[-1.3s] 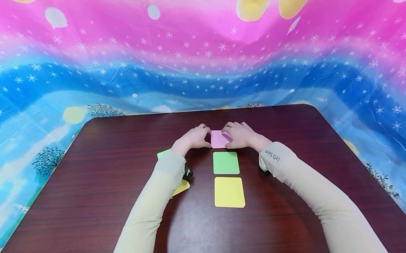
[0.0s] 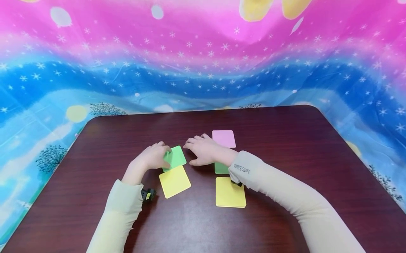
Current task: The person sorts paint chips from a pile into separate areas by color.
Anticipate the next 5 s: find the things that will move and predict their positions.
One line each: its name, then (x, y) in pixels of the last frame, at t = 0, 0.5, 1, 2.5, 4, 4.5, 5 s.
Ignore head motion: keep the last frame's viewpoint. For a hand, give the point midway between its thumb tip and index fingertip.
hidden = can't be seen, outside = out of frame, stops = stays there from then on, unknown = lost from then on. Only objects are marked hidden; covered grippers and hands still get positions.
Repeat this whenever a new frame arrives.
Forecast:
green paint chip: (173, 157) (176, 156) (183, 153) (225, 160) (229, 164) stops
left hand: (172, 159) (176, 159) (182, 156) (217, 162) (203, 162) (188, 165) (179, 174)
right hand: (188, 156) (185, 156) (190, 154) (229, 162) (223, 160) (208, 165) (195, 173)

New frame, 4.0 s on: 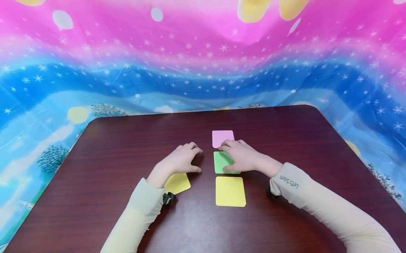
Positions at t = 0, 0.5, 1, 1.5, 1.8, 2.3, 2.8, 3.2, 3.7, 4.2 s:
yellow paint chip: (177, 183) (177, 183) (177, 183) (176, 181) (178, 181) (181, 182) (187, 179) (202, 178) (224, 183) (231, 191)
left hand: (203, 162) (188, 164) (179, 174) (174, 185) (175, 185) (178, 184) (183, 182) (197, 180) (216, 185) (224, 191)
right hand: (223, 160) (207, 164) (194, 173) (189, 178) (188, 180) (187, 184) (195, 179) (210, 179) (231, 185) (239, 192)

